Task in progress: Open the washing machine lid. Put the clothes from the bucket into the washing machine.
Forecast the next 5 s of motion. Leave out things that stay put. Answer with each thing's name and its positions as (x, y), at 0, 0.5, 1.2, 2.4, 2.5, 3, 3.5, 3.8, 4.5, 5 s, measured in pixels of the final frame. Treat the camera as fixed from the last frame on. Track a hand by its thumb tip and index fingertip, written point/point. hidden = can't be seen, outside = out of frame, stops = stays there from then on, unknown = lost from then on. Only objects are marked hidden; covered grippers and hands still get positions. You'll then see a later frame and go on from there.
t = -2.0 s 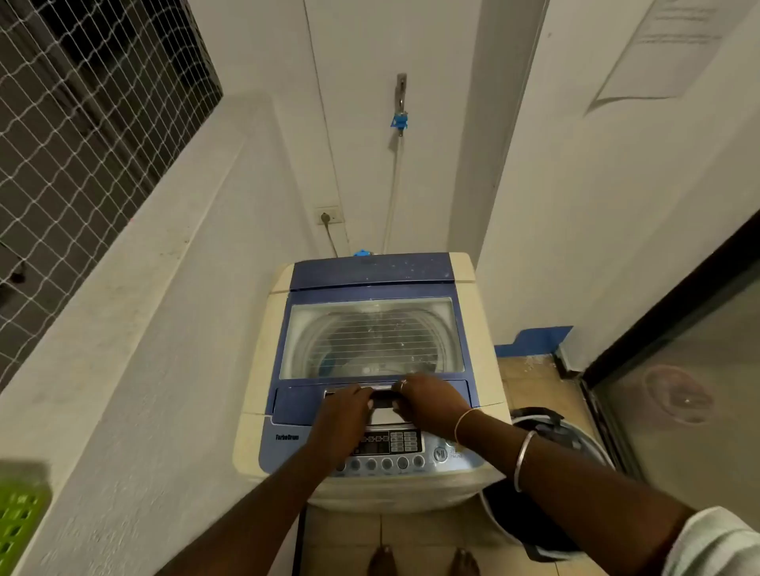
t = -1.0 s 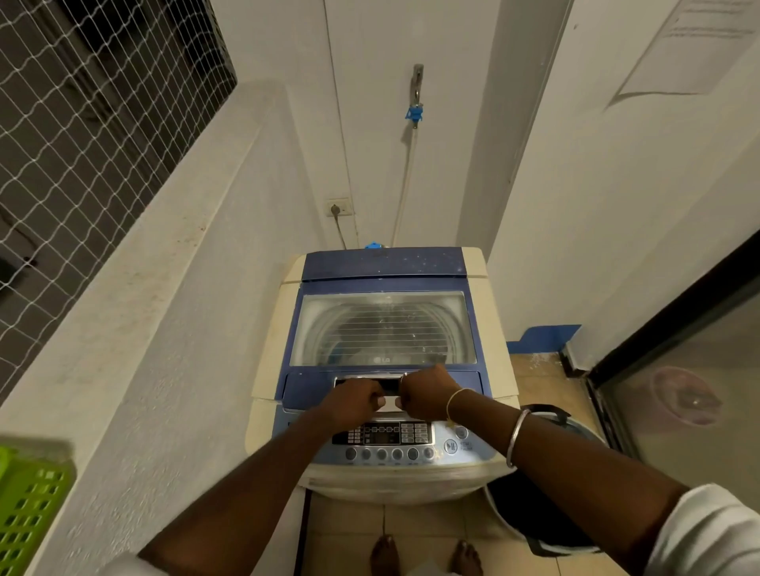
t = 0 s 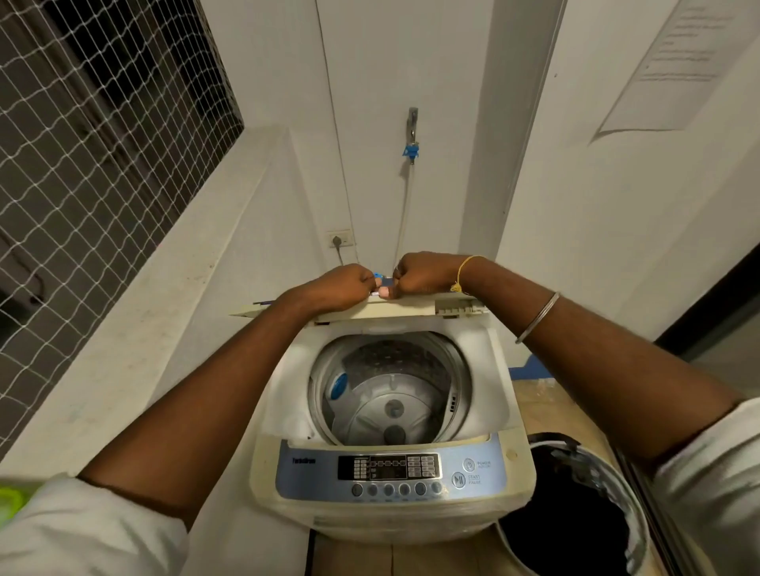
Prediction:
blue and cream washing machine lid: (380, 299) (381, 270) (381, 266) (378, 273) stops
bundle of black clothes: (568, 523) (568, 523) (568, 523) (568, 523) (568, 523) (568, 523) (568, 523) (568, 523) (567, 513) (559, 508)
left hand: (376, 282)/(370, 298) (374, 243)/(371, 260) (362, 280)/(377, 257) (378, 302)/(374, 269) (383, 303)/(378, 272) (443, 331)/(433, 304) (562, 385)/(551, 363) (599, 433)/(588, 410) (575, 496)/(549, 474) (566, 474)/(559, 468)
right hand: (377, 290)/(401, 296) (376, 258)/(400, 259) (407, 276)/(402, 259) (400, 312)/(407, 274) (402, 314)/(410, 278) (461, 337)/(470, 305) (588, 400)/(585, 362) (617, 438)/(617, 404) (572, 511)/(592, 481) (566, 491)/(563, 491)

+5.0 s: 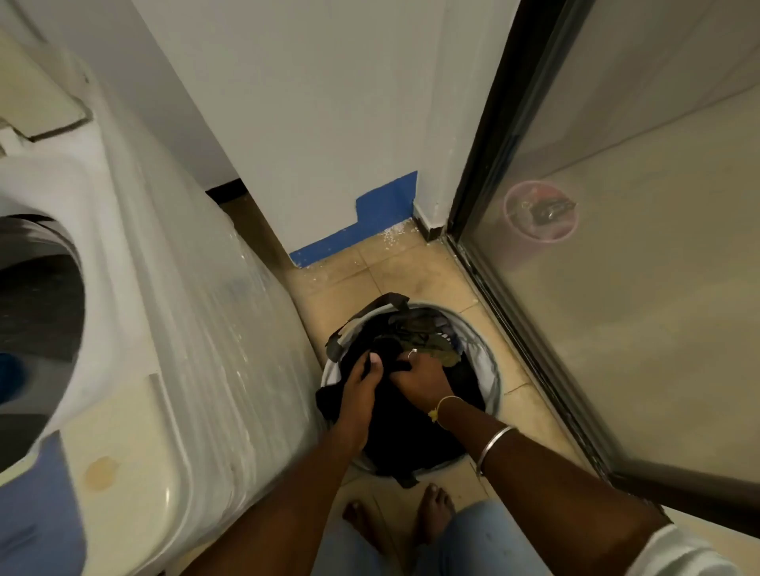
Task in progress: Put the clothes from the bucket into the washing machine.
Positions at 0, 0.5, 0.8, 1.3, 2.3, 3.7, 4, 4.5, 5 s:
bundle of black clothes: (392, 398) (411, 370) (308, 318) outside outside stops
bundle of olive and grey clothes: (430, 336) hidden hidden hidden (411, 343) (392, 351) (359, 313) outside outside
white garment: hidden hidden hidden hidden hidden (408, 478) (401, 446) (373, 461) (378, 418)
left hand: (383, 357)/(380, 349) (409, 350)/(368, 317) (160, 235)/(119, 217) outside (411, 348)/(407, 346) (378, 287)/(340, 313) (290, 181)/(238, 267) unknown
right hand: (393, 376)/(390, 376) (411, 307)/(408, 297) (198, 226)/(238, 257) outside (406, 348)/(419, 343) (391, 333)/(395, 300) (344, 278)/(346, 232) unknown

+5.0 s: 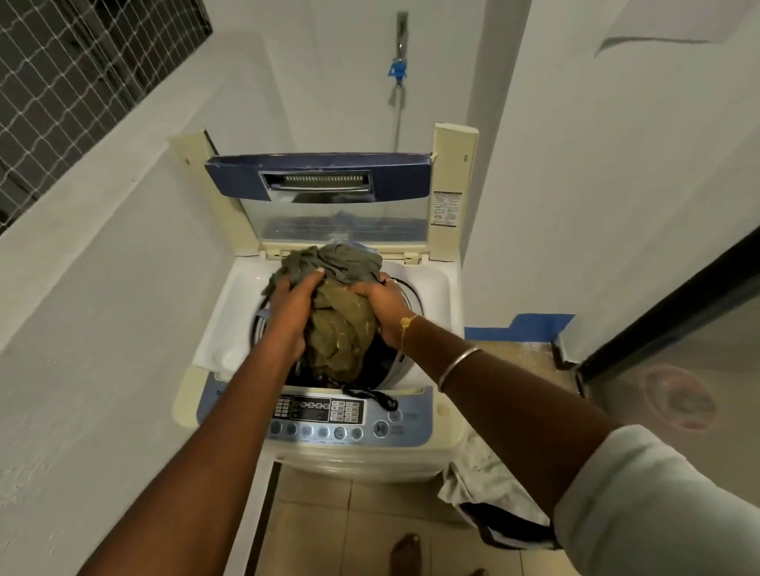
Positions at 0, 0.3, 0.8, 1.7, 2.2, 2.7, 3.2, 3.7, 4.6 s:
bundle of olive and grey clothes: (336, 309) (369, 350) stops
white garment: (487, 481) (487, 481) (487, 481) (486, 460) (471, 475) (516, 444) (506, 286) (339, 298) (334, 359)
black garment: (505, 523) (505, 523) (505, 523) (505, 523) (519, 493) (553, 505) (494, 397) (427, 272) (441, 283)
left hand: (324, 270)/(319, 270) (322, 299)/(330, 304) (456, 301)/(460, 301) (521, 463)/(491, 445) (504, 465)/(486, 459) (551, 432)/(536, 419) (574, 288)/(528, 261) (347, 284)/(335, 283) (439, 304)/(427, 284)
right hand: (343, 290)/(349, 278) (378, 292)/(380, 287) (486, 310)/(479, 310) (526, 458)/(555, 477) (494, 469)/(493, 475) (550, 440)/(541, 439) (565, 298)/(553, 297) (375, 283)/(370, 288) (464, 298)/(472, 293)

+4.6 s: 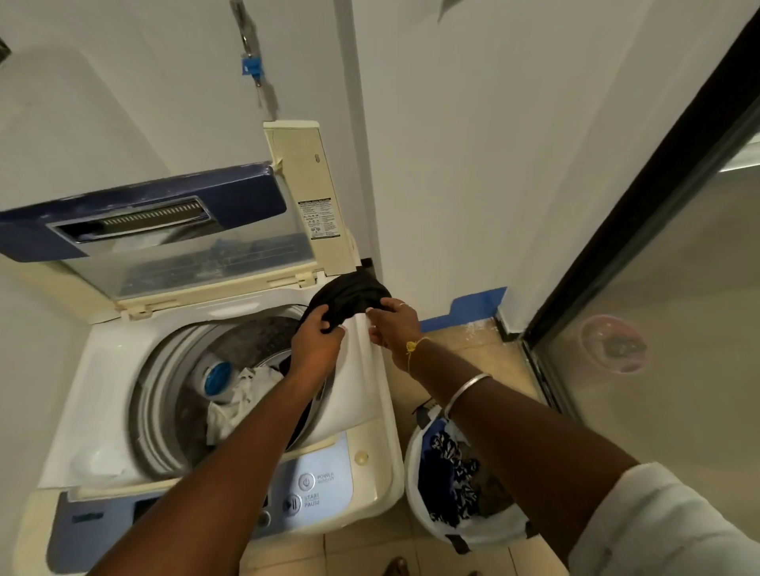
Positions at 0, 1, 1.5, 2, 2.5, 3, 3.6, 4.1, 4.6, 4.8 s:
black garment: (347, 299) (264, 410) (264, 410) (264, 410) (264, 410) (264, 410) (264, 410) (264, 410) (264, 410) hidden
bundle of beige, blue and patterned clothes: (461, 477) (461, 477) (461, 477) (461, 477) (462, 461) (451, 465) (473, 447) (489, 454) (391, 371) (264, 351)
left hand: (341, 328)/(325, 307) (243, 356)/(249, 352) (432, 329)/(434, 323) (477, 442)/(470, 445) (467, 464)/(433, 460) (445, 451)/(413, 446) (467, 441)/(458, 439) (483, 429)/(475, 431) (330, 352)/(325, 363) (168, 347)/(163, 349)
right hand: (368, 314)/(379, 304) (284, 335)/(282, 333) (437, 331)/(437, 336) (505, 430)/(511, 437) (467, 452)/(477, 445) (479, 437)/(485, 439) (486, 442)/(493, 441) (500, 440)/(500, 424) (371, 356)/(372, 340) (202, 348)/(209, 331)

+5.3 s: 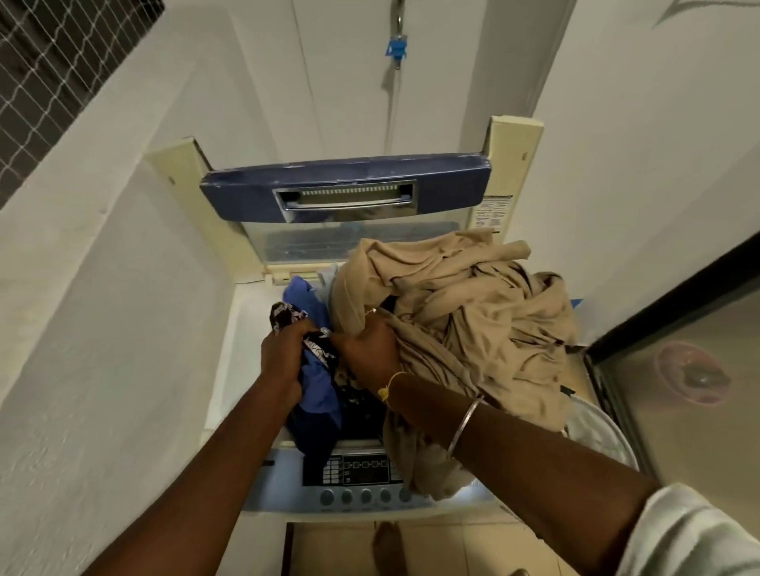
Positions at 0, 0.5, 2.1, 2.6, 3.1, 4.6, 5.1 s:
bundle of beige, blue and patterned clothes: (410, 344) (427, 342) (385, 351) (394, 353) (405, 355) hidden hidden
cream cloth with brown stripes: (548, 447) (548, 447) (548, 447) (548, 447) (548, 447) (513, 441) (504, 440)
left hand: (312, 327)/(316, 332) (319, 341)/(329, 345) (390, 375)/(392, 364) unknown
right hand: (324, 330)/(336, 325) (325, 340)/(325, 342) (396, 383)/(404, 376) unknown

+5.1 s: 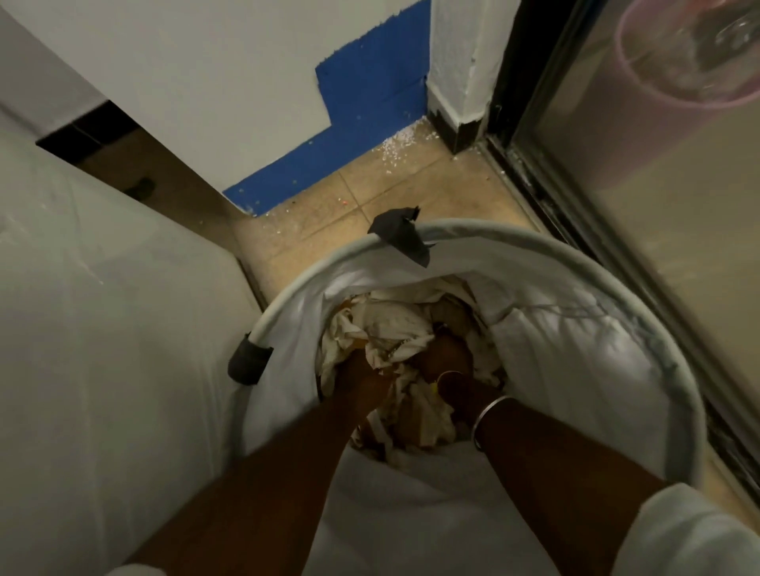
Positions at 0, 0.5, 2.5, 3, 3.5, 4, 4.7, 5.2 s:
cream cloth with brown stripes: (398, 356) (423, 463) hidden hidden hidden outside hidden hidden
left hand: (389, 376)/(369, 354) (303, 412)/(357, 439) unknown
right hand: (410, 354)/(439, 329) (416, 445)/(442, 375) unknown

